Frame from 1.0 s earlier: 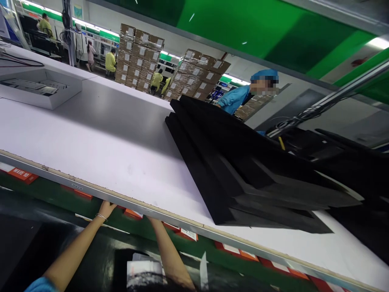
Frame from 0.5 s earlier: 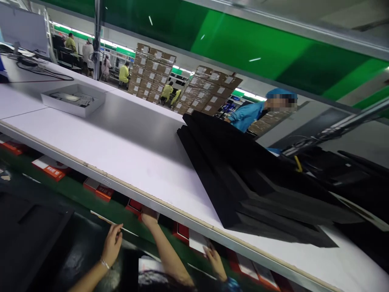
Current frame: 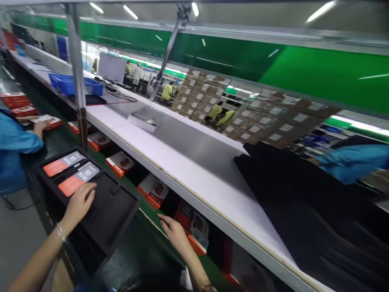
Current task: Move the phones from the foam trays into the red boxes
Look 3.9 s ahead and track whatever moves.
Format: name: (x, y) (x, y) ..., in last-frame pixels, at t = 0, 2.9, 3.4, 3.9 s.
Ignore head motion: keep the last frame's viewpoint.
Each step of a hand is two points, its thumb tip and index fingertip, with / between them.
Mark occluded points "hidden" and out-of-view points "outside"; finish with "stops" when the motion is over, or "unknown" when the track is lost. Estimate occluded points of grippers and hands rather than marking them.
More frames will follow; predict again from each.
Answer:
left hand: (92, 192)/(95, 187) (164, 207)/(164, 206) (167, 214)/(165, 210) unknown

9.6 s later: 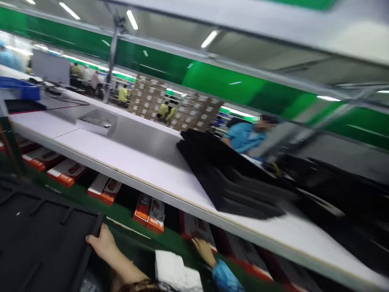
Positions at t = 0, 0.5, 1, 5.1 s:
black foam tray: hidden (165, 144) (223, 153) (223, 153)
phone with orange and grey screen film: hidden (34, 226) (34, 226) (45, 219)

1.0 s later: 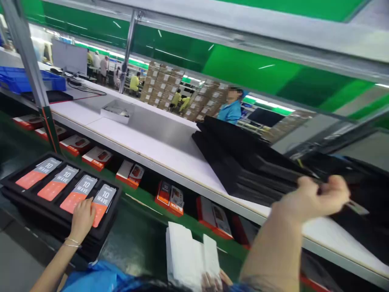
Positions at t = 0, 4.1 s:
phone with orange and grey screen film: (78, 193) (87, 188)
left hand: (94, 206)/(92, 199) (86, 188)/(79, 187)
right hand: (295, 178)/(326, 173) (136, 189)/(134, 187)

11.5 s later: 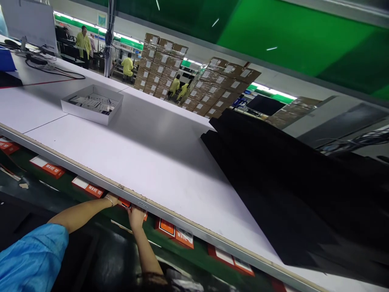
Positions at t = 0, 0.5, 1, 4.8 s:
right hand: (130, 208)/(132, 203) (136, 209)/(134, 207) (127, 211)/(122, 211) unknown

